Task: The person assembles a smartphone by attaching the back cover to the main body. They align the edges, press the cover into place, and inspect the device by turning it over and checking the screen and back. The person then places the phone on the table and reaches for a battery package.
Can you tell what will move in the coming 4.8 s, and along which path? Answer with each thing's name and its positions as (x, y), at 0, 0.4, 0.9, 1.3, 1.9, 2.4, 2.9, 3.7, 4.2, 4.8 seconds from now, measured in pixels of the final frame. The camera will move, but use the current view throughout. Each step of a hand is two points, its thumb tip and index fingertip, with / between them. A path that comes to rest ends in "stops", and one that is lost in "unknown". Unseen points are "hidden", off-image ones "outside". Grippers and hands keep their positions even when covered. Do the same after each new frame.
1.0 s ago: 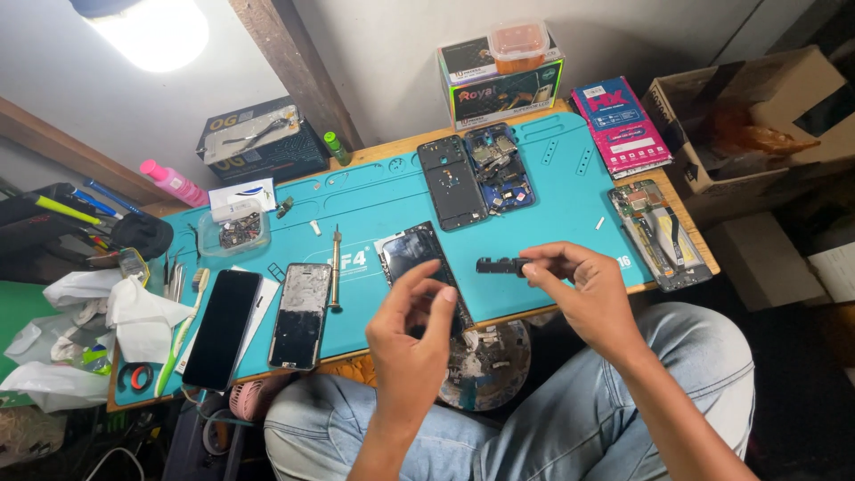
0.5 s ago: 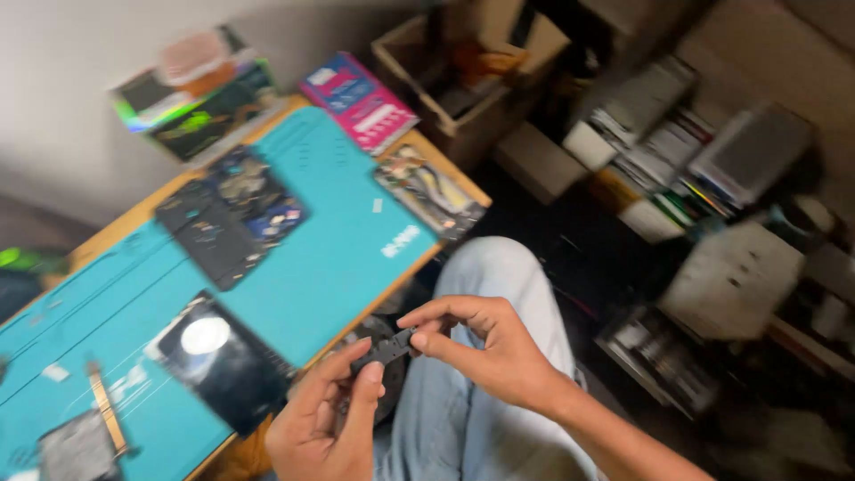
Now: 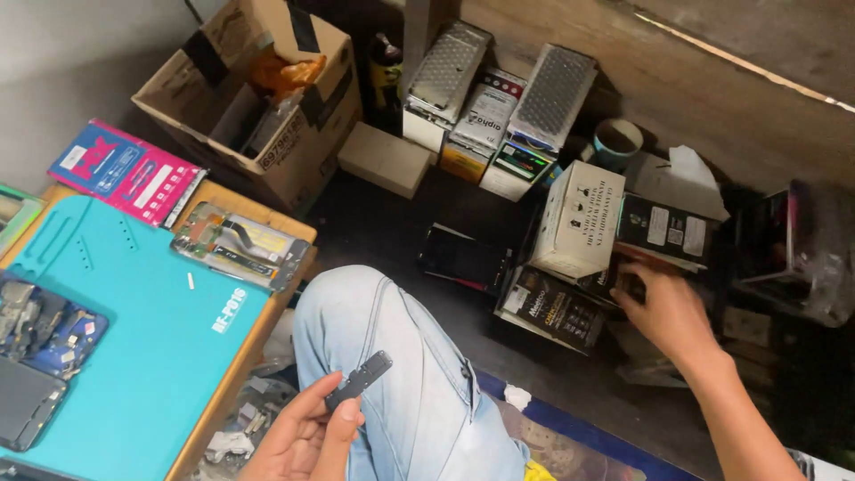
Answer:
small black plastic phone part: (358, 381) (361, 386) (362, 389) (483, 383) hidden hidden hidden hidden hidden hidden
black Mextco battery package: (615, 281) (616, 281) (638, 284) (575, 319) (510, 356) (694, 248) (644, 268) (694, 261) (476, 388) (435, 391)
flat black box with white labels: (663, 230) (663, 230) (663, 230) (663, 230) (663, 230) (663, 230) (663, 230) (663, 230) (663, 230) (668, 271)
left hand: (353, 400)/(340, 375) (356, 405)/(341, 384) (358, 410)/(344, 386) (469, 398)/(464, 376) (490, 395)/(483, 350) (428, 391)/(426, 375) (394, 396)/(398, 384) (394, 405)/(397, 393) (495, 411)/(469, 365) (456, 416)/(428, 403)
right hand: (606, 288)/(609, 264) (615, 302)/(622, 272) (626, 316)/(645, 259) (566, 353)/(576, 278) (502, 386)/(514, 307) (656, 279)/(706, 221) (635, 306)/(650, 246) (666, 290)/(702, 246) (544, 351)/(537, 313) (653, 298)/(667, 256)

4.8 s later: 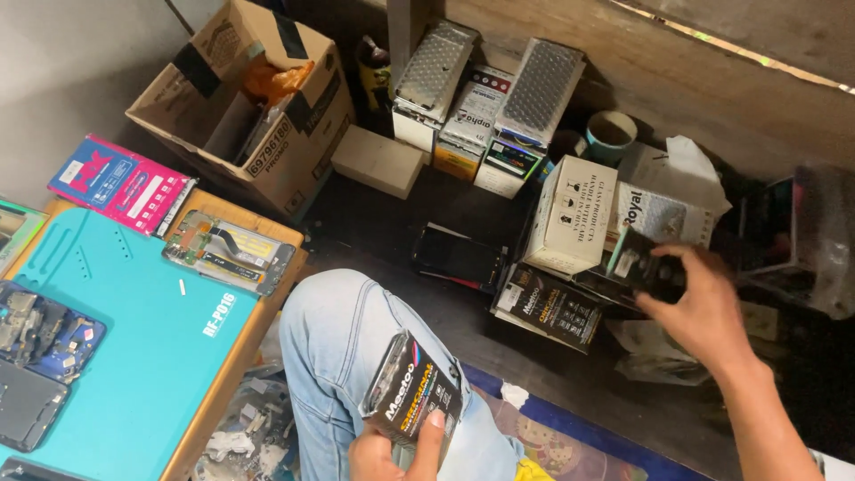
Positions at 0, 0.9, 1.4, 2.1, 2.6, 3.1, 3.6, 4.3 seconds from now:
black Mextco battery package: (414, 391) (513, 353) (670, 264) (621, 274) (621, 281) hidden hidden hidden
flat black box with white labels: (649, 266) (662, 220) (662, 220) (662, 220) (662, 220) hidden hidden hidden
left hand: (435, 416)/(410, 403) (473, 413)/(484, 347) (419, 408)/(444, 377) (447, 422)/(444, 383) (332, 464)/(332, 422) outside outside outside
right hand: (640, 294)/(653, 251) (495, 412)/(488, 309) (616, 288)/(660, 246) (614, 295)/(614, 257) (521, 332)/(521, 296) (389, 286)/(386, 287) outside outside

